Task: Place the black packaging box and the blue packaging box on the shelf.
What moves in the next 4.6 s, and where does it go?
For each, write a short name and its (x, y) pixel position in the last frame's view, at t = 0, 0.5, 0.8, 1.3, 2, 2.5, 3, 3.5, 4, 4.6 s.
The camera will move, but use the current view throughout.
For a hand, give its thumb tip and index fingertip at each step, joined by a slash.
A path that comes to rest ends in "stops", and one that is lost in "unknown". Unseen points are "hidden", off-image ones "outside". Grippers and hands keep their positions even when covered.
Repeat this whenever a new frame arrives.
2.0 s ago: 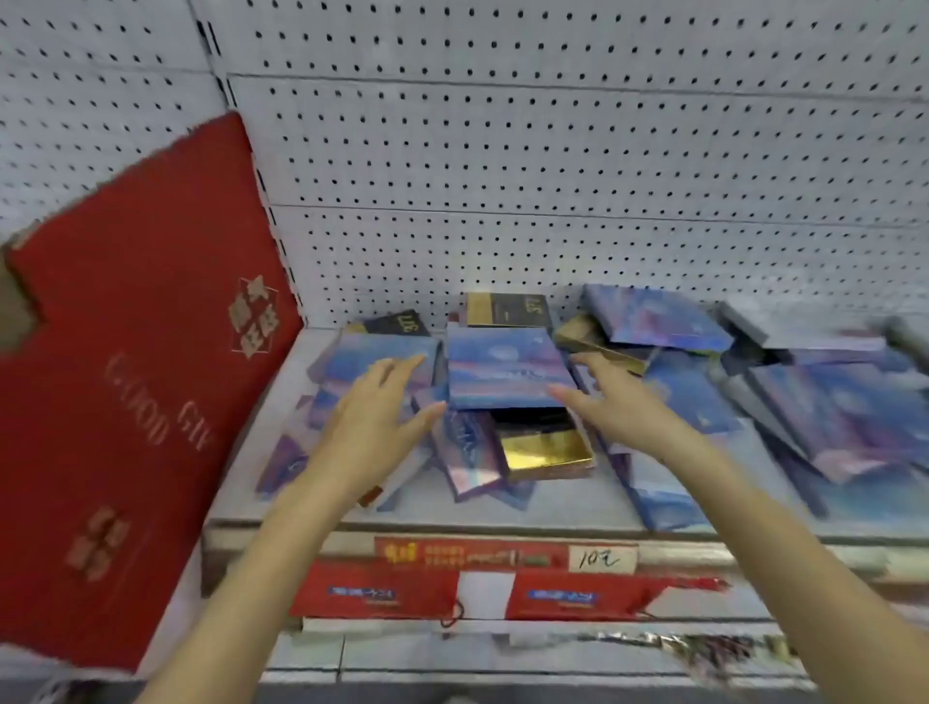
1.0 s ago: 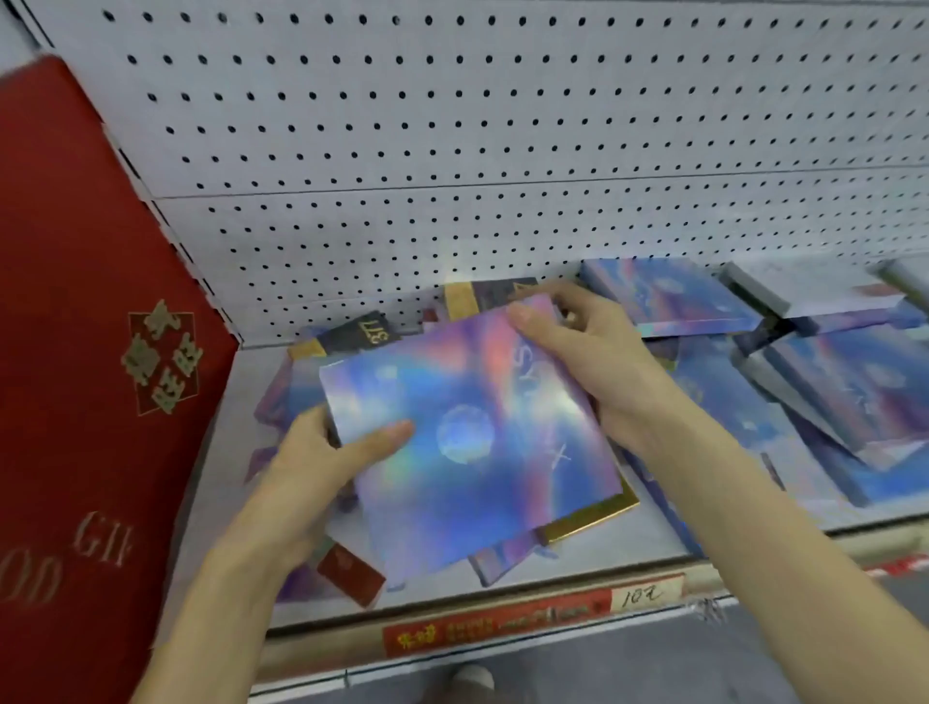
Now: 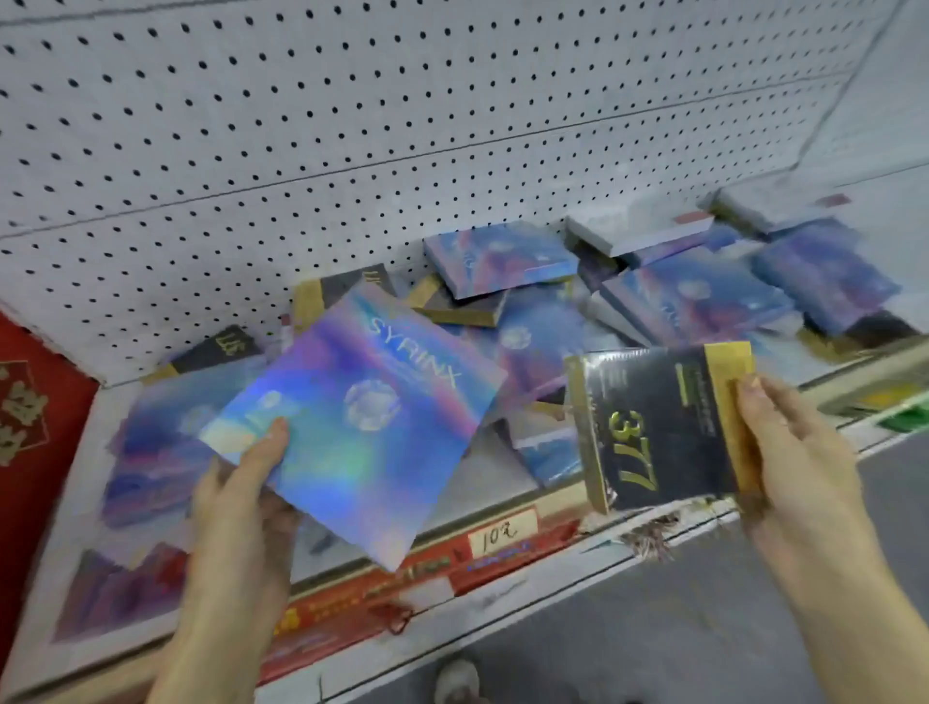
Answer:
iridescent blue SYRINX box: (360, 418) outside outside outside outside outside (925, 180) outside outside outside
black and gold 377 box: (665, 425) outside outside outside (844, 176) (818, 175) (805, 179) (781, 164) stops
left hand: (283, 424)/(287, 392) outside outside outside outside outside/(914, 202) (902, 224)/(863, 217) outside outside outside
right hand: (737, 379)/(721, 376) outside outside outside (878, 168)/(864, 150) (853, 176)/(855, 162) (847, 176)/(848, 170) outside outside outside

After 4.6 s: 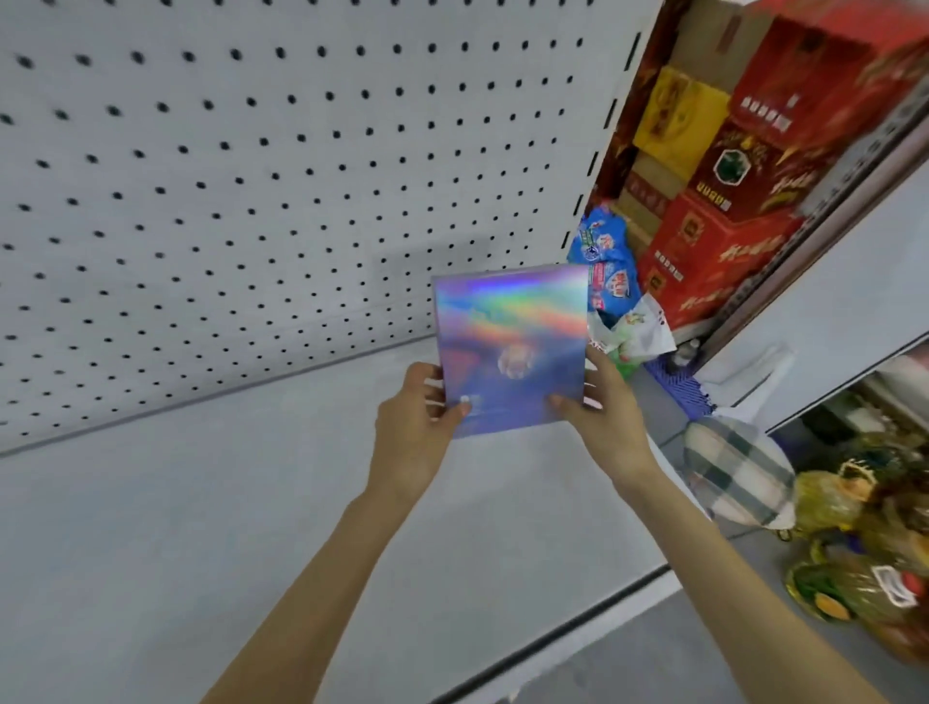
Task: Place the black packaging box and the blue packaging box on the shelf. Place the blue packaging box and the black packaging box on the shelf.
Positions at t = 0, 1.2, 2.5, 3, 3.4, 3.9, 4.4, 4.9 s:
iridescent blue SYRINX box: (512, 353) (498, 280) stops
left hand: (471, 401)/(450, 381) (399, 464)/(360, 417) unknown
right hand: (552, 400)/(572, 346) (497, 422)/(510, 354) unknown

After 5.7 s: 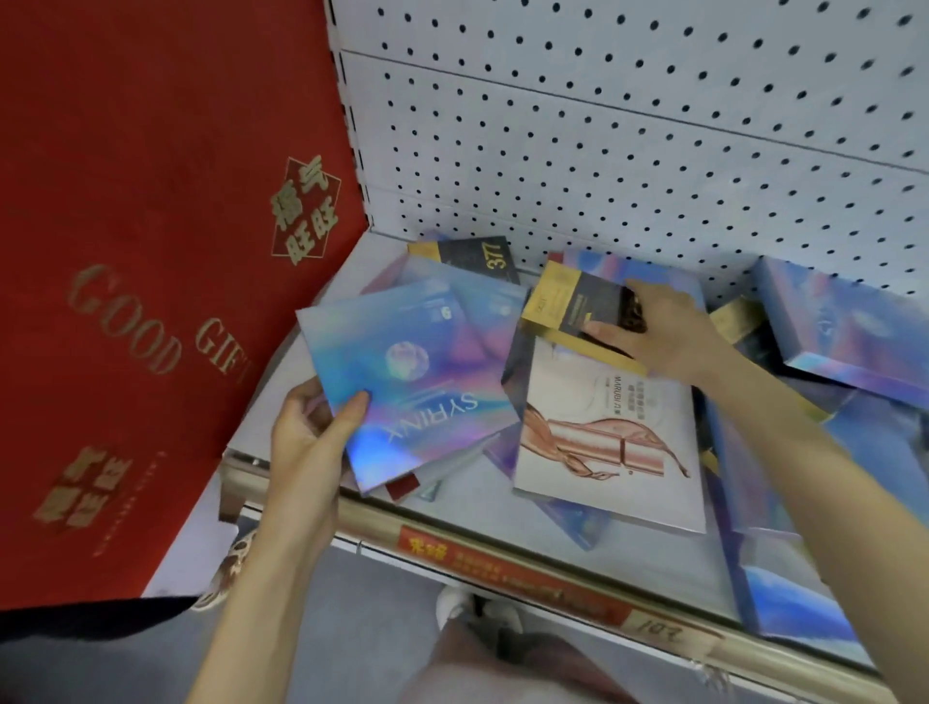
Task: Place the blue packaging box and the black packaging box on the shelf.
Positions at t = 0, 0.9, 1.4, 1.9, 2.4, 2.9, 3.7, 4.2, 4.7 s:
iridescent blue SYRINX box: (406, 377) (695, 543) outside outside outside outside outside outside outside
black and gold 377 box: (588, 314) (855, 574) outside outside outside outside outside stops
left hand: (360, 395)/(341, 373) (672, 615)/(625, 532) outside outside outside outside outside outside outside
right hand: (576, 324)/(610, 306) (870, 621)/(807, 563) outside outside outside outside outside outside outside

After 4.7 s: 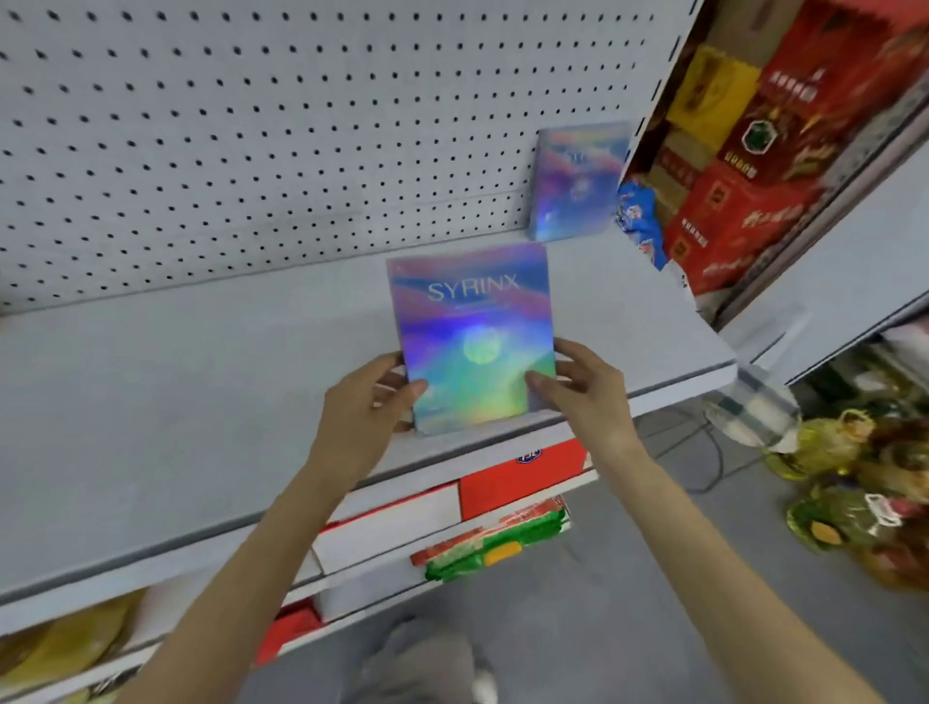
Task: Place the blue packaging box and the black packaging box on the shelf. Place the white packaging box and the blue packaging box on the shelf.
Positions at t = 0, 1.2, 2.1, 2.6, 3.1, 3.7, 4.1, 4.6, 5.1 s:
iridescent blue SYRINX box: (475, 338) (468, 201) (447, 223) stops
left hand: (416, 383)/(414, 357) (448, 254)/(414, 194) outside outside unknown
right hand: (532, 377)/(539, 342) (502, 247)/(510, 223) (423, 672)/(388, 605) outside unknown

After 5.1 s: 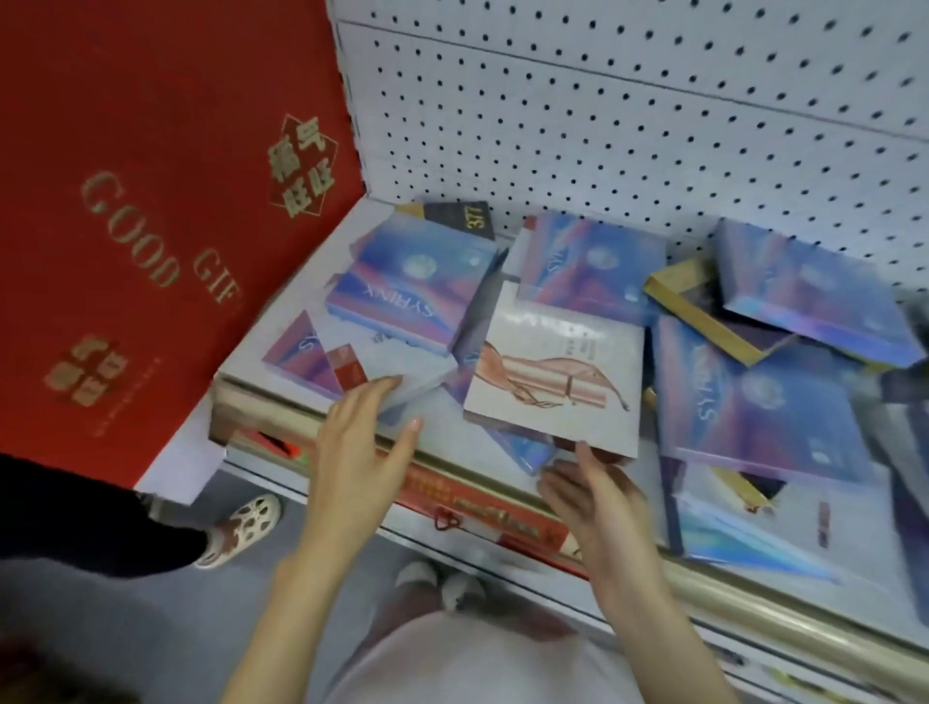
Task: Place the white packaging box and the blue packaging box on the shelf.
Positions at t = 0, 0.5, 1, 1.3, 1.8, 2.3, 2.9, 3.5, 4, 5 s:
white MARUBI box: (559, 373) (566, 372) (551, 400) (447, 410) (307, 357) (274, 364) (591, 488) outside outside hidden
iridescent blue SYRINX box: (415, 279) (415, 279) (415, 279) (415, 279) (415, 279) (457, 280) outside outside outside hidden
left hand: (418, 412)/(402, 376) (411, 408)/(410, 377) (370, 359)/(383, 331) (362, 369)/(377, 364) (250, 361)/(253, 349) (210, 376)/(225, 358) (552, 500)/(542, 468) outside outside unknown
right hand: (576, 445)/(564, 446) (589, 424)/(594, 414) (607, 467)/(605, 439) (544, 427)/(525, 410) (451, 291)/(446, 292) (504, 288)/(523, 268) outside outside outside unknown

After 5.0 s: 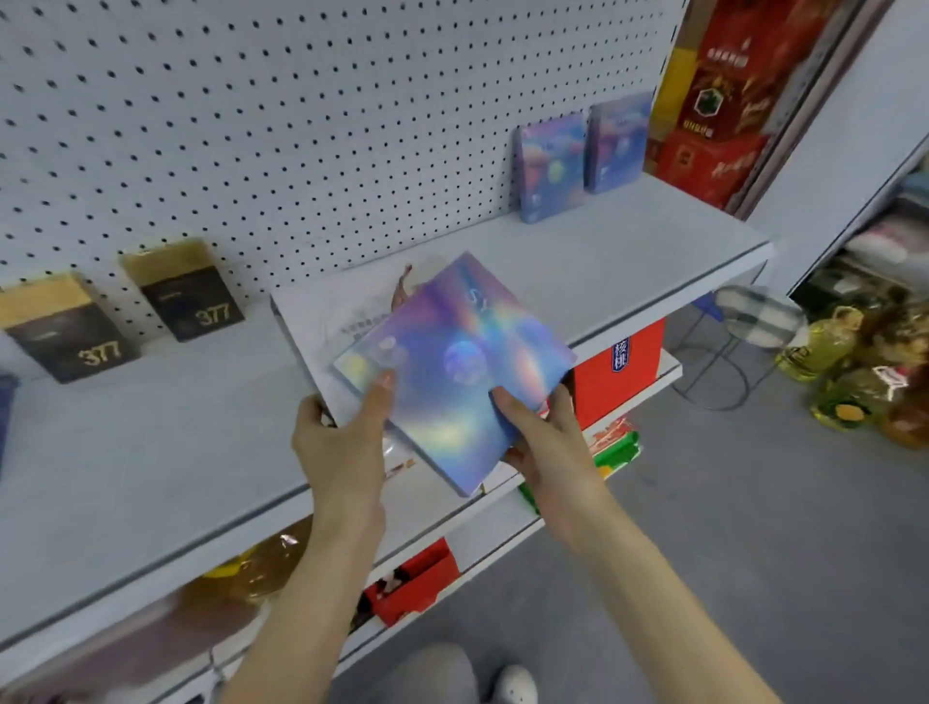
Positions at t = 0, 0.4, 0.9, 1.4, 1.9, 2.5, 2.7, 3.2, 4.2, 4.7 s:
white MARUBI box: (356, 327) (519, 272) (558, 189) (584, 193) (606, 197) (543, 199) (492, 184) (468, 178) (517, 248) hidden
iridescent blue SYRINX box: (457, 370) (585, 272) (633, 215) (566, 170) (554, 174) (567, 164) (567, 164) (567, 164) hidden hidden
left hand: (388, 370)/(363, 372) (483, 298)/(480, 313) (507, 231)/(502, 236) (533, 243)/(520, 248) (555, 248)/(546, 253) (503, 245)/(480, 255) (453, 232)/(433, 235) (443, 227)/(422, 227) (554, 611)/(508, 607) outside
right hand: (492, 396)/(515, 364) (620, 287)/(619, 264) (657, 218)/(659, 210) (585, 169)/(590, 164) (568, 183)/(578, 166) (532, 231)/(526, 216) (500, 223)/(499, 202) (493, 204)/(500, 203) (563, 520)/(532, 499) outside

